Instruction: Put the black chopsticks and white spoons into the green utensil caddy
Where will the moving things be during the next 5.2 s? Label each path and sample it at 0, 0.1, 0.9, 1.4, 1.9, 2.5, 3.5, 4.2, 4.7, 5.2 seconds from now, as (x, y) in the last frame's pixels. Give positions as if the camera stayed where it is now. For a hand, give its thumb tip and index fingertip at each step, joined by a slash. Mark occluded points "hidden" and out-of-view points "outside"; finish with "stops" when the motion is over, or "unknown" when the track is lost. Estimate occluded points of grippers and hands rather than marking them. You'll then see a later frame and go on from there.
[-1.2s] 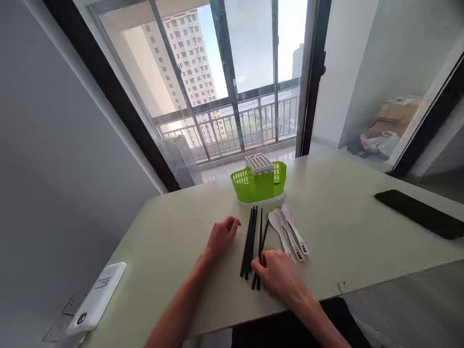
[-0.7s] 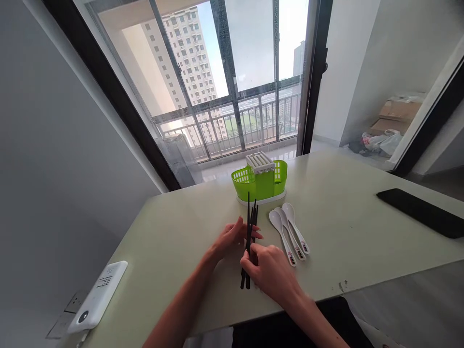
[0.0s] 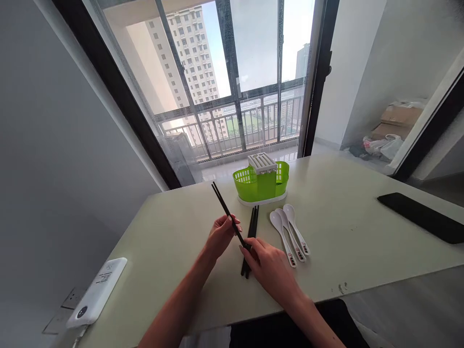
pair of black chopsticks: (232, 218) (232, 220) (249, 221) (252, 222) (253, 228) (264, 228) (246, 152) (246, 167) stops
pair of black chopsticks: (249, 236) (249, 236) (249, 236) (249, 236) (249, 236) (249, 236) (249, 236) (249, 236) (249, 236) (231, 234)
left hand: (231, 218)/(234, 219) (233, 219)/(236, 220) (255, 231)/(257, 229) (259, 237)/(259, 235) (259, 242)/(261, 238) (267, 250)/(268, 247) (241, 217)/(243, 219) (242, 219)/(247, 225) (253, 233)/(247, 230) (243, 228)/(238, 225)
right hand: (244, 248)/(243, 244) (246, 246)/(245, 246) (254, 245)/(254, 248) (258, 246)/(257, 243) (243, 207)/(245, 211) (255, 207)/(261, 210) (247, 122)/(250, 128) (240, 144)/(243, 144) (243, 200)/(246, 202) (297, 238)/(294, 242)

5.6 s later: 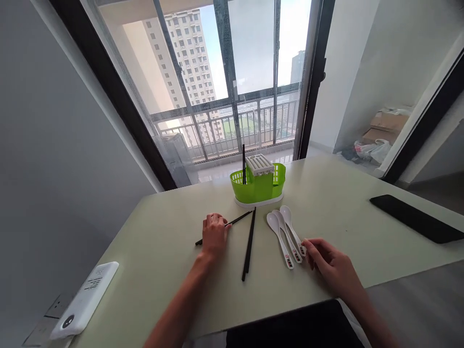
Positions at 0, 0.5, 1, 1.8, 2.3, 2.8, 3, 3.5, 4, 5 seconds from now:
pair of black chopsticks: (225, 226) (226, 225) (231, 217) (240, 210) (238, 214) (235, 215) stops
left hand: (229, 224)/(229, 224) (229, 223)/(229, 224) (234, 217)/(233, 216) (237, 217)/(237, 215) (241, 220)/(242, 217) (240, 223)/(240, 221) (239, 224)/(240, 221) (240, 227)/(239, 223) (240, 228)/(239, 224) (243, 233)/(242, 230)
right hand: (305, 244)/(302, 250) (304, 245)/(300, 251) (303, 245)/(301, 252) (244, 195)/(244, 206) (234, 196)/(239, 208) (230, 201)/(234, 211) (229, 201)/(232, 210) (230, 199)/(233, 208) (229, 193)/(236, 201) (227, 190)/(234, 198)

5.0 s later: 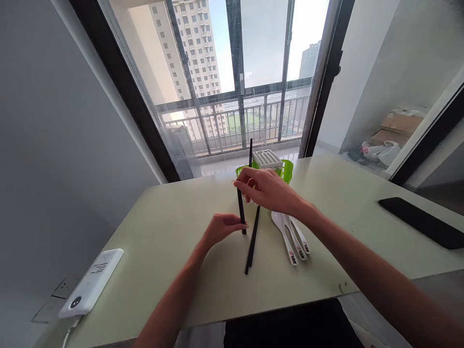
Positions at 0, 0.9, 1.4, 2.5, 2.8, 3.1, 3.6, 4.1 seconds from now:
pair of black chopsticks: (241, 207) (242, 154) (249, 143) (245, 163) (245, 163) stops
pair of black chopsticks: (253, 240) (253, 240) (253, 240) (253, 240) (253, 240) (253, 240) (253, 238) (239, 228)
left hand: (248, 227)/(246, 225) (241, 219)/(242, 220) (241, 219)/(243, 222) (241, 218)/(243, 222) (241, 218)/(243, 222) (242, 218)/(244, 222) (255, 231)/(246, 232) (242, 227)/(240, 224)
right hand: (236, 183)/(243, 191) (247, 121)/(250, 129) (252, 110)/(254, 118) (240, 143)/(243, 146) (241, 143)/(244, 146) (242, 141)/(242, 141) (289, 206)/(286, 208) (303, 233)/(299, 233)

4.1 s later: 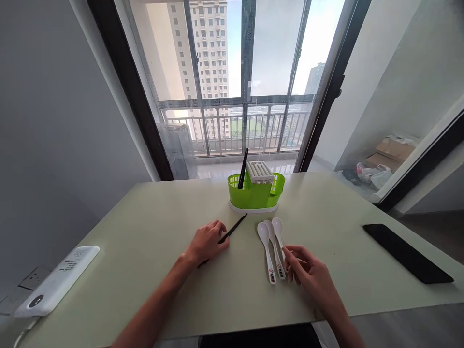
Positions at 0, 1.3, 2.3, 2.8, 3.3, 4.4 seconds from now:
pair of black chopsticks: (223, 239) (222, 230) (229, 220) (234, 223) (234, 226) (237, 221)
left hand: (227, 238)/(226, 234) (220, 231)/(219, 233) (232, 225)/(228, 226) (236, 233)/(234, 228) (237, 239)/(239, 235) (238, 253)/(236, 249)
right hand: (285, 254)/(281, 252) (274, 249)/(273, 254) (223, 203)/(221, 197) (229, 205)/(236, 213) (231, 208)/(236, 216) (231, 202)/(239, 207)

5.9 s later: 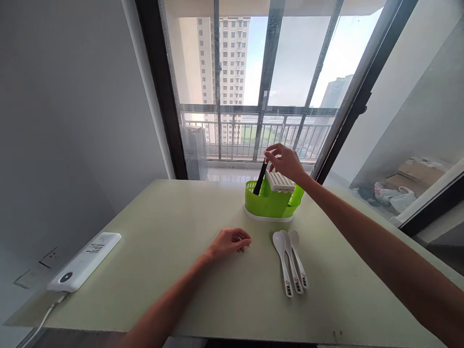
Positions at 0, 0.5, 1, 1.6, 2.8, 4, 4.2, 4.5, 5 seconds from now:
white spoon: (283, 260) (283, 260) (283, 260) (280, 257) (267, 181) (265, 191) stops
white spoon: (298, 257) (298, 257) (298, 257) (298, 257) (298, 257) (298, 257) (298, 257) (300, 257) (310, 242)
right hand: (264, 153)/(266, 153) (283, 220)/(286, 224) (278, 234)/(277, 234) (271, 231)/(277, 235) (269, 182)/(267, 180) (289, 203)/(287, 196) (297, 227)/(293, 221) (294, 230)/(292, 232) (308, 216)/(309, 222)

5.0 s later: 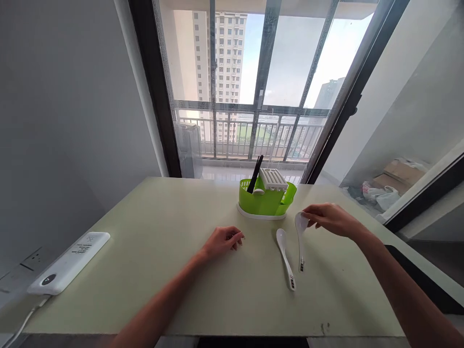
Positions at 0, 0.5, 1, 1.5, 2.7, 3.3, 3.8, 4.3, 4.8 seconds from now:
white spoon: (301, 240) (274, 162) (249, 182) (249, 189) (251, 185) stops
white spoon: (285, 256) (285, 256) (285, 256) (285, 256) (285, 254) (246, 153) (244, 175) (242, 180) (242, 183)
left hand: (245, 234)/(244, 240) (244, 234)/(244, 241) (244, 235)/(243, 242) (243, 234)/(244, 241) (288, 227)/(280, 233) (234, 141)/(229, 144) (241, 170)/(239, 172) (243, 176)/(239, 178) (237, 185)/(234, 178)
right hand: (300, 214)/(300, 220) (290, 147)/(291, 146) (252, 181)/(251, 183) (250, 189)/(248, 189) (327, 271)/(318, 266) (327, 270)/(319, 268) stops

